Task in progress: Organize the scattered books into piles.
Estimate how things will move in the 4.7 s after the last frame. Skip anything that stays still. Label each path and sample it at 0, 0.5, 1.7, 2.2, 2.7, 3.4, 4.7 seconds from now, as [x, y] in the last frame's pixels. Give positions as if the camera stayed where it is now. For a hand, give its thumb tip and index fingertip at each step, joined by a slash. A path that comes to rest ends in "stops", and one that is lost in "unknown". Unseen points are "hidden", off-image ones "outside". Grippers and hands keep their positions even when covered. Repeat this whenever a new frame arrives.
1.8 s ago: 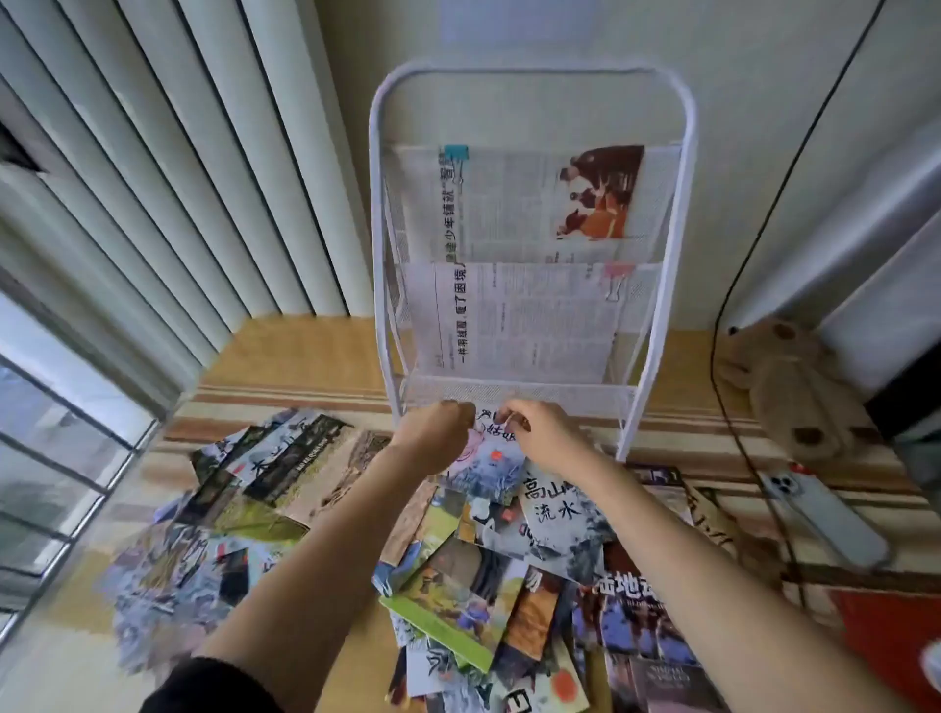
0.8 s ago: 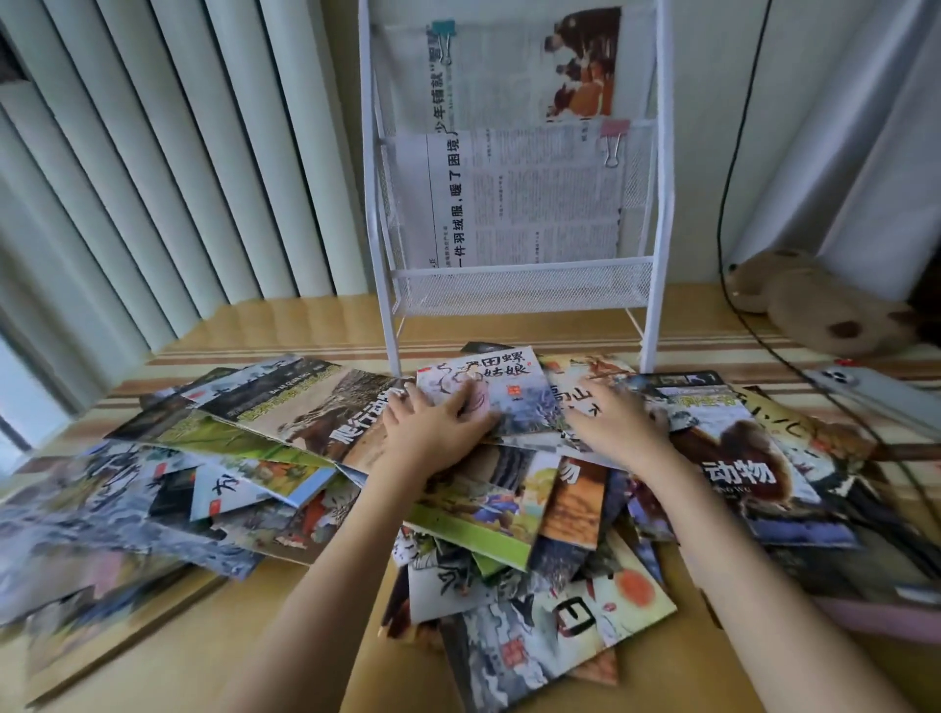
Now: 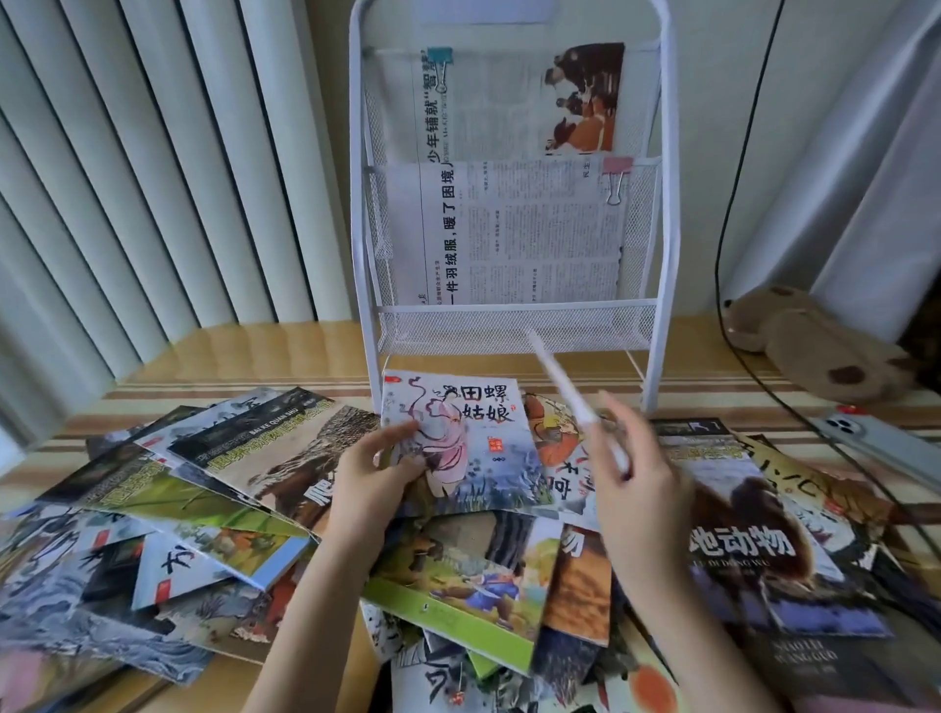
pale blue storybook with pink maiden (田螺姑娘): [457, 444] hidden [386, 424] [347, 414] hidden hidden hidden
storybook with mountain landscape (高山流水): [576, 400] [441, 455] [486, 472] [458, 443] [436, 443] [474, 405] hidden
Monkey King storybook (大闹天宫): [562, 448] [572, 454] [600, 413] [657, 409] [573, 472] [561, 472] [600, 453]
left hand: [420, 452]/[423, 420] [396, 444]/[369, 404] [437, 454]/[435, 435] [418, 430]/[349, 392] [406, 418]/[374, 364] [469, 443]/[483, 431] [485, 482]/[447, 468]
right hand: [589, 424]/[597, 400] [595, 465]/[647, 429] [603, 455]/[613, 434] [744, 428]/[722, 424] [646, 423]/[652, 433] [632, 423]/[647, 408] [657, 451]/[676, 425]

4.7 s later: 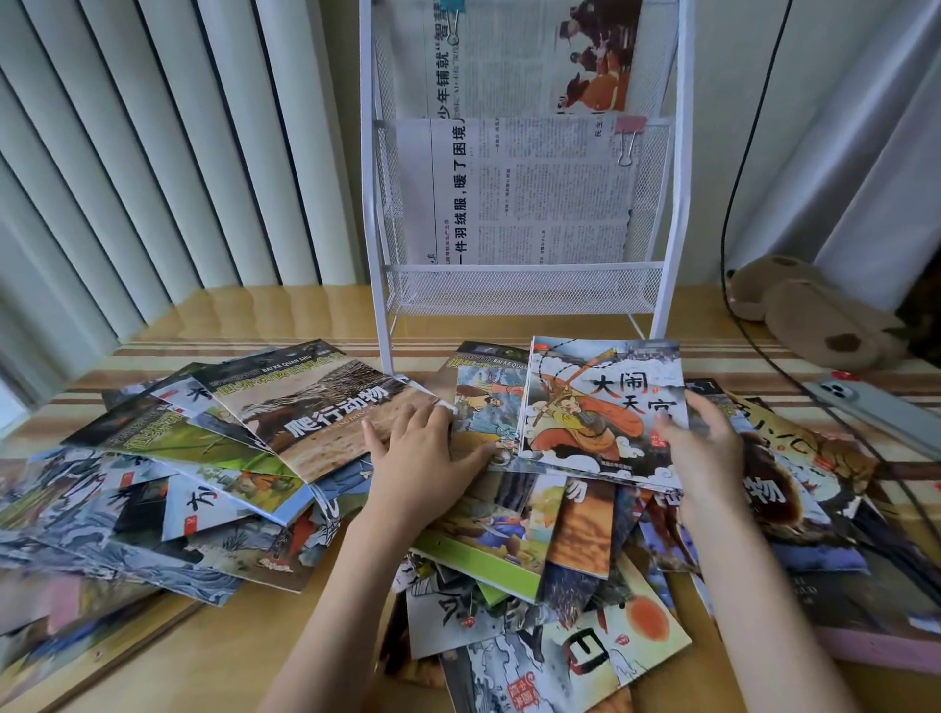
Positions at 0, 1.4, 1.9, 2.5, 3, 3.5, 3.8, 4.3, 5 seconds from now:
Monkey King storybook (大闹天宫): [603, 412] [560, 397] [584, 343] [616, 364] [669, 420] [686, 416] [633, 410] [636, 461] [606, 404]
blue storybook with yellow-robed figure: [490, 409] [472, 397] [578, 479] [650, 473] [692, 523] [707, 512] [670, 516] [655, 516] [635, 515]
green three monks storybook (三个和尚): hidden hidden hidden hidden hidden hidden hidden [550, 473] [472, 376]
bird book with woodpecker cover (鸟类王国): [493, 357] [493, 357] [493, 357] [493, 357] [519, 458] [501, 491] [501, 491] [501, 491] hidden
brown reptile book (爬行动物): [316, 407] [316, 407] [316, 407] [316, 407] [316, 407] [316, 422] [299, 427] [306, 435] [306, 435]
left hand: [494, 434]/[455, 423] [492, 436]/[504, 383] [498, 387]/[482, 363] [514, 459]/[484, 400] [528, 476]/[486, 458] [440, 475]/[425, 423] [390, 443]/[381, 447] [649, 560]/[624, 525] [427, 422]/[426, 437]
right hand: [659, 408]/[678, 384] [608, 406]/[620, 403] [641, 359]/[676, 304] [653, 381]/[663, 353] [704, 426]/[710, 412] [720, 414]/[715, 416] [673, 416]/[677, 393] [611, 431]/[596, 452] [666, 410]/[664, 379]

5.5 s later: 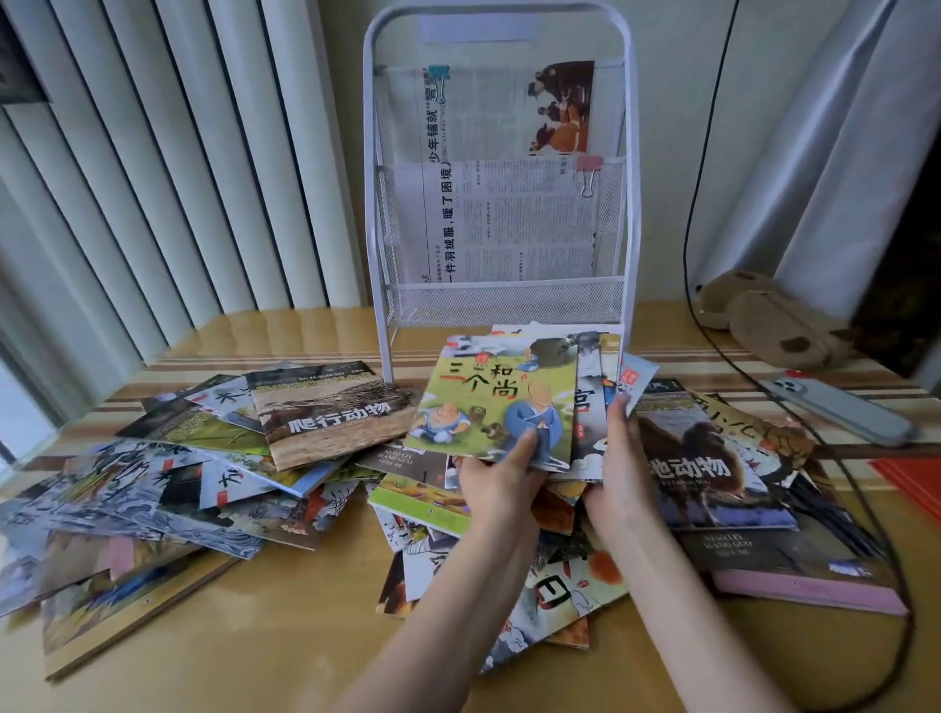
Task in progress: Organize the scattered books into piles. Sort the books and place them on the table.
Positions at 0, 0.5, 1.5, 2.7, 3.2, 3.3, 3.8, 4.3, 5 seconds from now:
blue storybook with yellow-robed figure: [632, 382] [658, 334] hidden hidden hidden hidden hidden hidden hidden
green three monks storybook (三个和尚): [496, 400] [529, 355] [514, 364] [618, 346] [524, 328] [504, 311] [426, 334] stops
bird book with woodpecker cover (鸟类王国): hidden hidden hidden [472, 501] [457, 544] [444, 535] [444, 535] [444, 535] [461, 499]
green and white idiom workbook (成语填字): [419, 503] [419, 503] [419, 503] [444, 565] [498, 531] [395, 618] stops
left hand: [540, 430]/[524, 442] [491, 376]/[442, 356] [476, 386]/[451, 362] [523, 414]/[501, 390] [499, 417]/[480, 405] [460, 402]/[437, 389] [384, 376]/[358, 357] [400, 367]/[351, 330] [441, 451]/[410, 409]
right hand: [600, 394]/[593, 386] [584, 383]/[607, 341] [528, 384]/[531, 378] [641, 361]/[656, 341] [549, 334]/[575, 318] [526, 327]/[542, 309] [450, 346]/[467, 343] [485, 341]/[503, 335] [477, 430]/[493, 372]

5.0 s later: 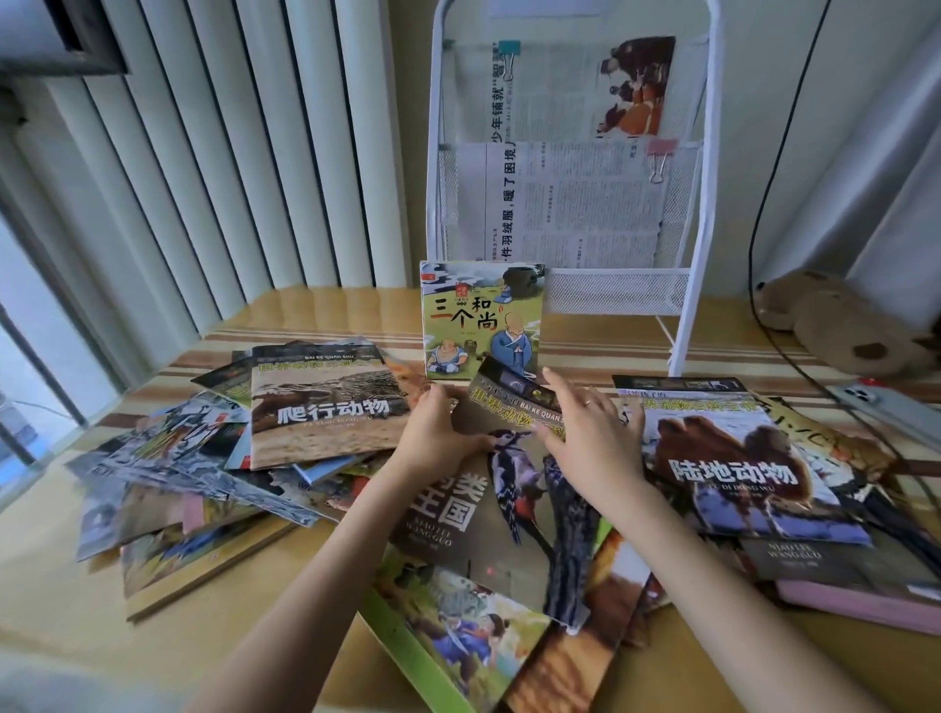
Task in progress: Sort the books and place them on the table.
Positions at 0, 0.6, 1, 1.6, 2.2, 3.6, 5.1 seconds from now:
bird book with woodpecker cover (鸟类王国): [507, 485] [354, 435] [337, 401] [449, 396] [565, 466] hidden hidden
brown reptile book (爬行动物): [326, 403] [316, 360] hidden hidden hidden hidden hidden
camel cover book (陆地动物): [723, 459] [723, 459] [723, 459] [748, 457] [736, 410] [604, 287] [662, 301]
colorful phoenix storybook (百鸟朝凤): hidden hidden hidden hidden [690, 438] [717, 461] [767, 519]
left hand: [493, 436]/[462, 392] [309, 398]/[278, 390] [312, 387]/[295, 371] [414, 390]/[416, 408] [536, 440]/[507, 377] [581, 327]/[538, 300] [720, 462]/[697, 424]
right hand: [530, 417]/[549, 360] [391, 433]/[398, 405] [380, 425]/[392, 389] [638, 406]/[651, 389] [728, 375]/[715, 397] [656, 392]/[640, 392] [731, 466]/[726, 433]

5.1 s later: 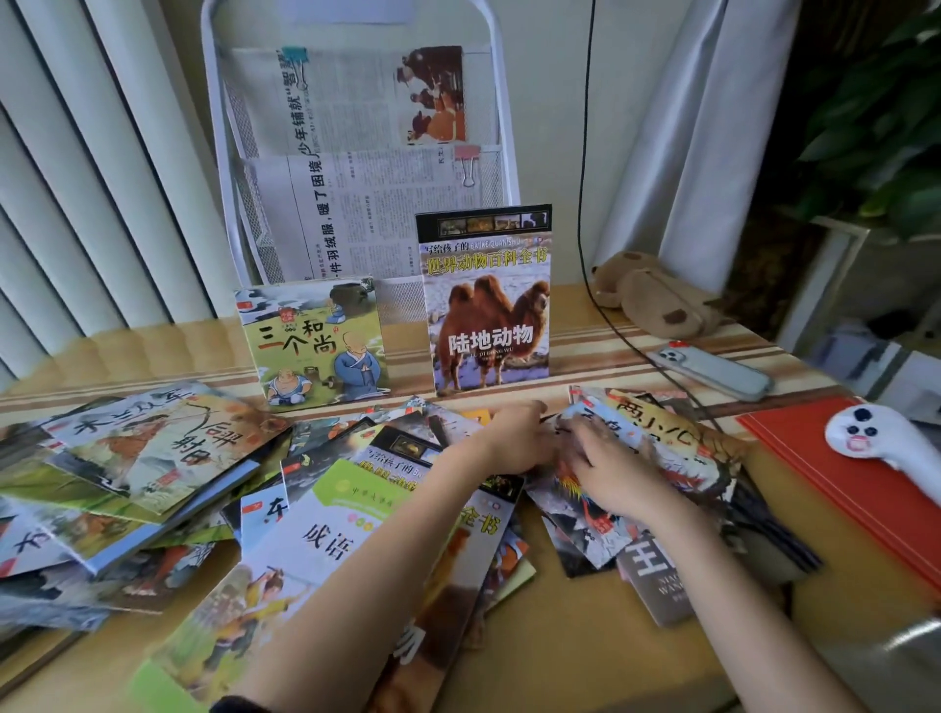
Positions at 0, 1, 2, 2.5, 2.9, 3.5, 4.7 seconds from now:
colorful phoenix storybook (百鸟朝凤): [603, 485] [372, 436] [366, 419] [255, 423] [234, 323] [234, 373] [278, 341]
orange archer storybook (后羿射日): [176, 445] [176, 445] [157, 413] [321, 414] [326, 384] [230, 449] [286, 408]
gray Mulan storybook (木兰从军): [118, 415] [118, 415] [118, 415] [118, 415] [150, 433] [104, 424] [132, 411]
left hand: [557, 442]/[539, 409] [270, 425]/[284, 429] [173, 416]/[168, 432] [329, 414]/[325, 474] [120, 440]/[86, 441] [85, 457]/[61, 432] [35, 441]/[41, 441]
right hand: [566, 444]/[563, 413] [405, 420]/[443, 362] [409, 401]/[434, 357] [349, 391]/[343, 396] [356, 368]/[385, 339] [257, 417]/[279, 387] [284, 384]/[299, 369]

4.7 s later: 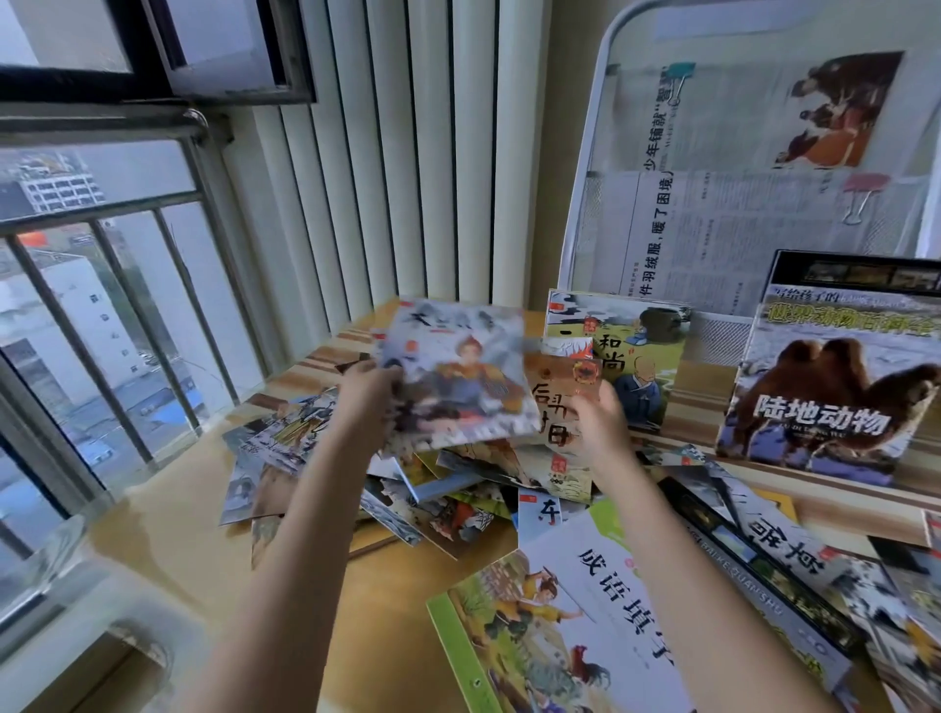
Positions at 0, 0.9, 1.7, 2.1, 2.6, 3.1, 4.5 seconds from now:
gray Mulan storybook (木兰从军): [456, 375] [547, 355] [630, 365] [611, 360] stops
green and white idiom workbook (成语填字): [573, 625] [573, 625] [573, 625] [573, 625] [573, 625] [583, 621] [608, 573]
lion cover book (肉食动物): [765, 588] [765, 588] [765, 588] [765, 588] [765, 588] outside outside
left hand: [394, 377]/[396, 377] [506, 395]/[485, 340] [580, 428]/[550, 370] [567, 422]/[547, 372] [590, 435]/[597, 444] [649, 568]/[634, 473] [593, 488]/[616, 452]
right hand: [570, 390]/[579, 378] [579, 366]/[593, 336] [668, 415]/[686, 421] [662, 404]/[669, 410] [686, 438]/[686, 451] [690, 496]/[697, 484] outside

